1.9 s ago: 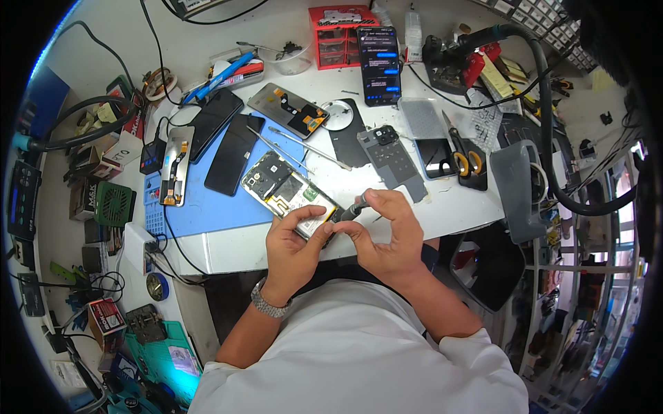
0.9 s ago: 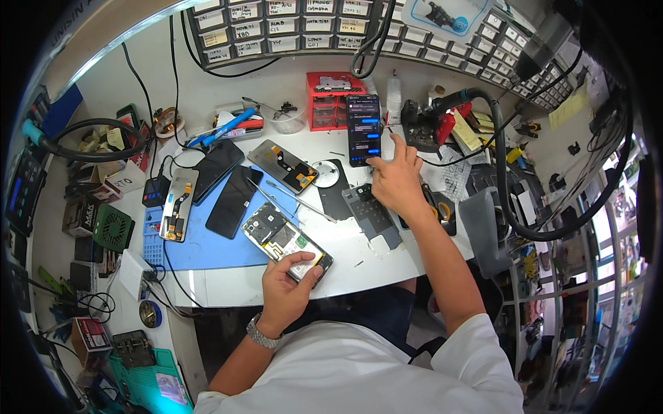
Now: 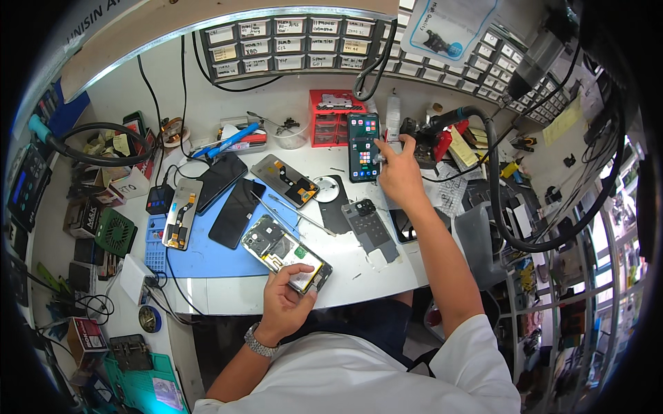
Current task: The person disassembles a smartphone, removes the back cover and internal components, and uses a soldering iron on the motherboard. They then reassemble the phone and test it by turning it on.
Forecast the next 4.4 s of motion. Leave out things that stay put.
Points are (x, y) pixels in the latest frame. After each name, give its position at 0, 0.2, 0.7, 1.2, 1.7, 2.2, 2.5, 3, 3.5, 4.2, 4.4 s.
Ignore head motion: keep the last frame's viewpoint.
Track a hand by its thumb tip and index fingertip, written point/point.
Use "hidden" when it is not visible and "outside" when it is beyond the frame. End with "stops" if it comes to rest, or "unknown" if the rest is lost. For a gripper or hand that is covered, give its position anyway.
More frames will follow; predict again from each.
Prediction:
right hand: (387, 168)/(379, 144) (388, 169)/(379, 144) (385, 170)/(370, 147) (385, 170)/(371, 148) (384, 173)/(369, 152) (390, 170)/(380, 147) (385, 172)/(370, 147) (382, 175)/(363, 155) (386, 176)/(371, 163) stops

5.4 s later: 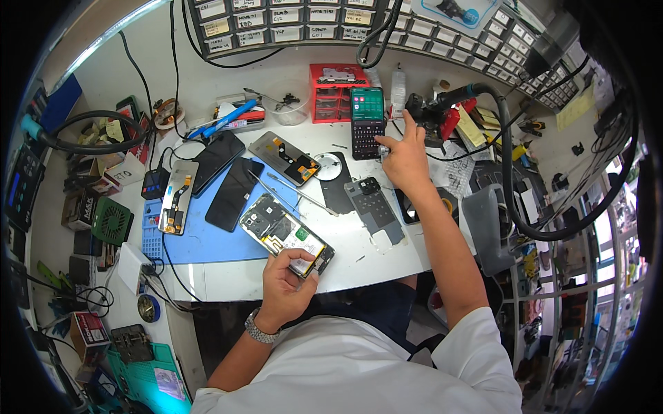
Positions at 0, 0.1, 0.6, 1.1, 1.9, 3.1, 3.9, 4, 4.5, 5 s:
gray precision screwdriver: (384, 151) (386, 150) (382, 150) (382, 142) (381, 130) (423, 179) (419, 190) (415, 188) (413, 192) (391, 155)
translucent plastic sheet: hidden hidden hidden hidden hidden (402, 169) (429, 163) stops
right hand: (393, 158)/(377, 138) (395, 156)/(381, 137) (390, 158)/(374, 140) (385, 157)/(366, 137) (393, 138)/(378, 114) (429, 195)/(425, 171) (401, 199)/(425, 181) (398, 199)/(425, 179) (399, 200)/(423, 182) (394, 159)/(392, 129)

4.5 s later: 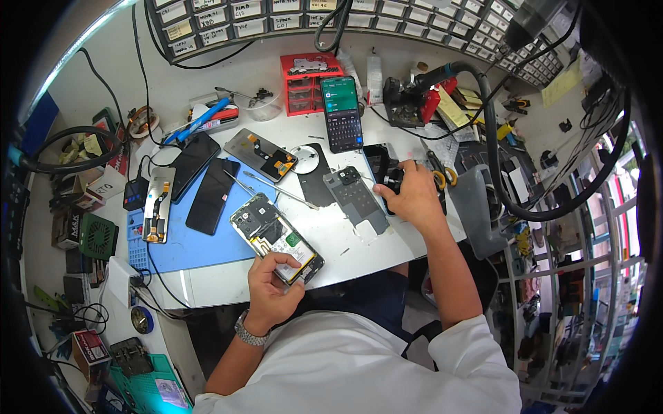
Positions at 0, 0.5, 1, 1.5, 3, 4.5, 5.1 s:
gray precision screwdriver: (395, 178) (369, 142) (380, 148) (394, 156) (335, 240) (309, 270) (304, 266)
left hand: (300, 281)/(296, 266) (301, 280)/(294, 265) (299, 278)/(294, 263) (302, 276)/(289, 247) (303, 280)/(283, 233) stops
right hand: (381, 187)/(405, 167) (373, 146)/(368, 115) (355, 130)/(344, 97) (370, 160)/(379, 139) (317, 255)/(348, 214) (309, 280)/(320, 258) (305, 281)/(309, 257)

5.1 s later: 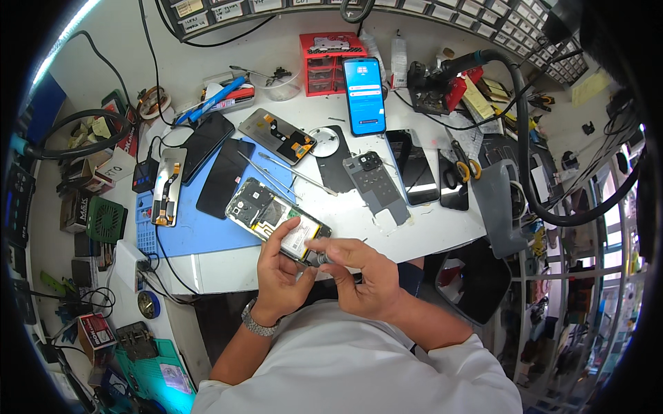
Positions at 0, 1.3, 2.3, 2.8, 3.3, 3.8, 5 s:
gray precision screwdriver: (319, 258) (398, 119) (401, 157) (350, 213) (346, 216) stops
left hand: (318, 269)/(295, 218) (313, 269)/(295, 217) (315, 261)/(303, 228) (317, 249)/(312, 232) (315, 248)/(315, 240) (315, 247)/(315, 238) (308, 242)/(310, 236)
right hand: (319, 272)/(325, 249) (399, 128)/(390, 94) (388, 163)/(406, 138) (339, 224)/(373, 187) (335, 227)/(366, 192) (337, 227)/(370, 192) (334, 232)/(367, 199)

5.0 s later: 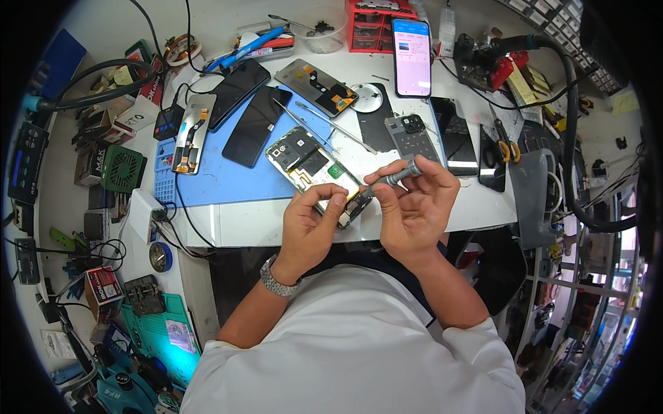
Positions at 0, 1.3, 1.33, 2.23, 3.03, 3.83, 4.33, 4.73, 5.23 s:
gray precision screwdriver: (392, 179) (375, 182) (379, 173) (433, 104) (379, 178) (380, 183) (380, 184) (380, 186) (381, 201)
right hand: (374, 190)/(415, 158) (381, 181)/(380, 159) (389, 167)/(382, 142) (422, 109)/(428, 77) (380, 178)/(405, 154) (385, 179)/(410, 153) (384, 181)/(411, 156) (384, 184)/(410, 160) (379, 196)/(400, 175)

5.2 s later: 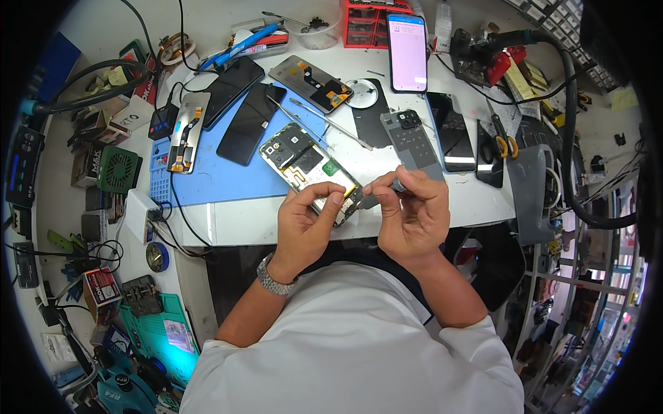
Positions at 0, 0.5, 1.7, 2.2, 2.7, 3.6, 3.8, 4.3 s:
gray precision screwdriver: (376, 198) (364, 204) (449, 52) (439, 51) (386, 183) (357, 201) (356, 191) (353, 191)
left hand: (340, 197)/(341, 189) (339, 198)/(341, 190) (339, 197)/(339, 194) (334, 197)/(334, 192) (330, 195)/(333, 189) (331, 198)/(331, 192) stops
right hand: (375, 192)/(396, 171) (368, 201)/(376, 184) (439, 73)/(427, 40) (437, 69)/(440, 32) (372, 194)/(406, 168) (359, 207)/(374, 193) (349, 200)/(362, 178) (352, 199)/(361, 181)

